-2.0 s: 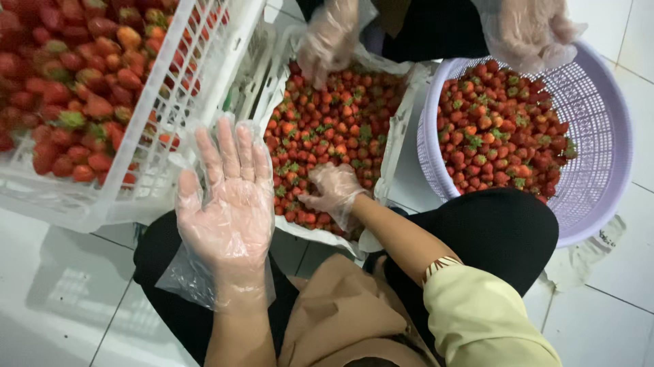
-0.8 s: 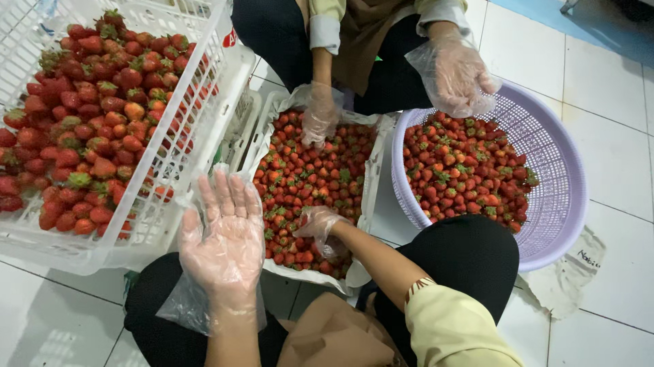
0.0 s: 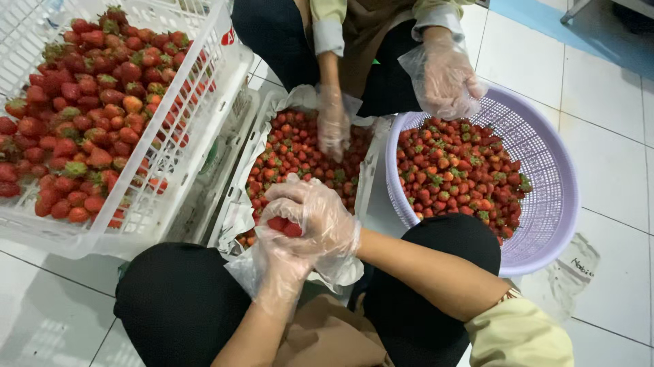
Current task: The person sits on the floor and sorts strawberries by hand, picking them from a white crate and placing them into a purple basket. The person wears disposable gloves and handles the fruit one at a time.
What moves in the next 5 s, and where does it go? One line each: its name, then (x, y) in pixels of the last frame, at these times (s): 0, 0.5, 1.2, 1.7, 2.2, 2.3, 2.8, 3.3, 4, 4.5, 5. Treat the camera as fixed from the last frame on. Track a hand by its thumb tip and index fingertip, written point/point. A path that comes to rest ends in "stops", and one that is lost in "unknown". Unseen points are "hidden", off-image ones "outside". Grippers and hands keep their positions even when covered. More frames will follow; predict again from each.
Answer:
red strawberry with green cap: hidden hidden (282, 188) (326, 179) (334, 184) (335, 183) (347, 182) (349, 191) (353, 205) hidden hidden
orange-red strawberry: hidden hidden hidden (277, 195) (285, 195) (292, 195) (330, 158) (328, 187) (341, 189) hidden hidden
plump red strawberry: hidden (281, 212) (276, 212) (269, 216) (275, 216) (282, 215) (283, 211) (296, 213) (341, 166) hidden hidden
red strawberry with green cap: hidden hidden (295, 223) (292, 222) (299, 224) (304, 224) (305, 226) (312, 228) (302, 226) (289, 224) (302, 216)
small dark red strawberry: hidden hidden hidden (294, 204) (301, 206) (307, 207) (312, 208) (311, 206) (309, 204) (296, 200) hidden
small red strawberry: hidden hidden hidden hidden hidden hidden (302, 194) (301, 191) (299, 188) (284, 185) (290, 186)
pointed leafy strawberry: hidden hidden hidden hidden hidden hidden (288, 224) (284, 222) (279, 220) (264, 223) (277, 220)
left hand: (274, 198)/(291, 182) (260, 190)/(278, 172) (263, 194)/(271, 179) (260, 194)/(266, 180) (269, 195)/(277, 182) (275, 194)/(283, 181) (278, 189)/(292, 175) (286, 199)/(300, 188) (270, 195)/(289, 166) (250, 199)/(271, 163) (266, 201)/(277, 167)
right hand: (277, 238)/(271, 213) (274, 226)/(277, 209) (294, 223)/(297, 195) (335, 162)/(317, 162) (320, 158)/(317, 167) (305, 185)/(304, 177) (345, 138)/(331, 175) (302, 207)/(299, 193) (354, 146)/(325, 170) (400, 169)/(402, 155) (294, 232)/(292, 209)

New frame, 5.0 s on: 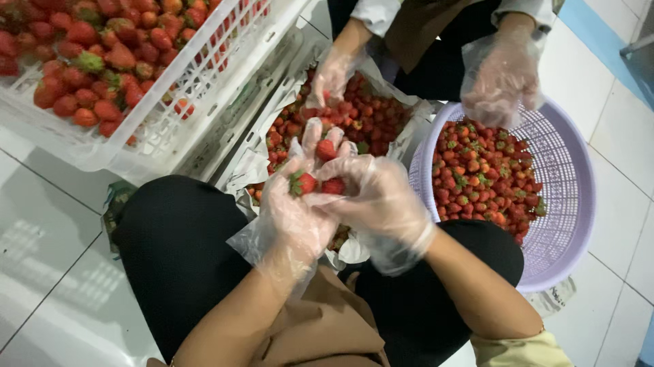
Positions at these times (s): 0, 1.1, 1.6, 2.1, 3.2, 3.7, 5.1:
red strawberry with green cap: (332, 187) (399, 181) hidden hidden hidden (403, 174) (352, 189)
small dark red strawberry: hidden (340, 169) (358, 160) hidden hidden hidden hidden
small red strawberry: (326, 150) (332, 147) (334, 151) (324, 157) (346, 146) (376, 129) hidden
pointed leafy strawberry: (302, 183) (301, 187) (301, 186) (299, 187) (304, 188) (303, 185) (329, 162)
left hand: (297, 160)/(315, 124) (291, 158)/(322, 120) (292, 160)/(328, 123) (289, 159)/(316, 131) (295, 157)/(335, 128) (295, 150)/(329, 123) (298, 147)/(330, 124)
right hand: (320, 202)/(323, 176) (388, 149)/(388, 162) (363, 148)/(355, 141) (390, 121)/(382, 127) (354, 146)/(339, 136) (396, 127)/(363, 121) (341, 150)/(329, 164)

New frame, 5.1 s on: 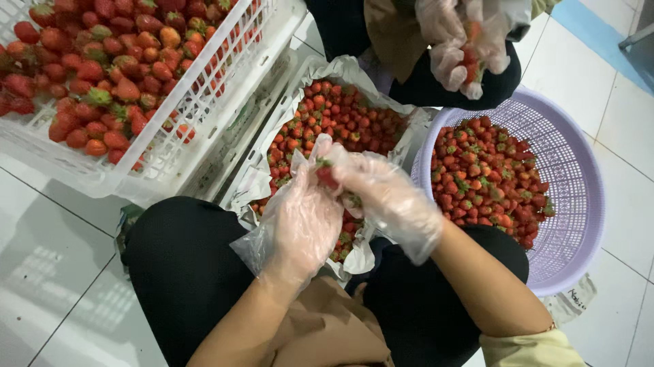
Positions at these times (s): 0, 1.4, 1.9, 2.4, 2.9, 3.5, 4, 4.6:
red strawberry with green cap: (350, 200) hidden hidden hidden (397, 216) (367, 183) (346, 138) hidden
pointed leafy strawberry: (327, 175) hidden hidden (382, 202) (370, 201) (358, 147) (130, 39) hidden
left hand: (297, 163)/(327, 139) (301, 175)/(316, 154) (259, 163)/(275, 139) (391, 220)/(374, 174) (380, 220)/(366, 182) (278, 173)/(287, 148) (258, 183)/(276, 166) (248, 176)/(257, 155)
right hand: (337, 163)/(328, 177) (369, 145)/(369, 152) (462, 148)/(478, 181) (397, 175)/(368, 196) (384, 167)/(340, 195) (370, 138)/(343, 164) (324, 120)/(325, 125) (391, 166)/(395, 152)

